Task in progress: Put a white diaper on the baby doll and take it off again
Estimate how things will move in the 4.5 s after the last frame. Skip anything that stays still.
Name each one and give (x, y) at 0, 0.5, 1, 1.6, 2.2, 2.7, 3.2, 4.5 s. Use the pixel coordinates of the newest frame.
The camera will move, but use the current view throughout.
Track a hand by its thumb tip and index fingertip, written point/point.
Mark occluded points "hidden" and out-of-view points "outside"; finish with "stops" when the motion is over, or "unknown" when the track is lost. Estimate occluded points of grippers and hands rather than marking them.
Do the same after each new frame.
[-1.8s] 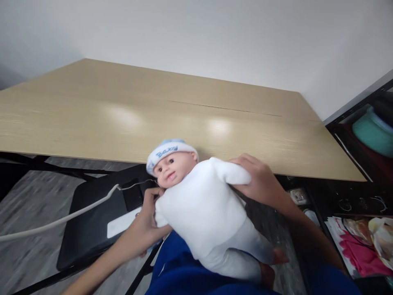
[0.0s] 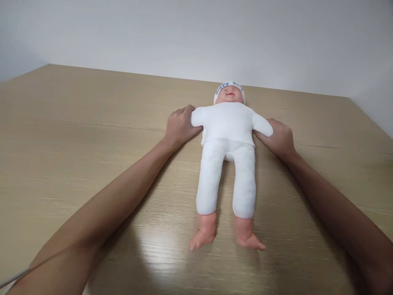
left hand: (202, 126)/(194, 113) (188, 130)/(182, 117) (181, 130)/(179, 118) (188, 243)/(193, 216) outside/(254, 294) unknown
right hand: (254, 131)/(260, 128) (269, 139)/(271, 131) (272, 144)/(278, 125) outside/(305, 274) outside/(254, 289) unknown

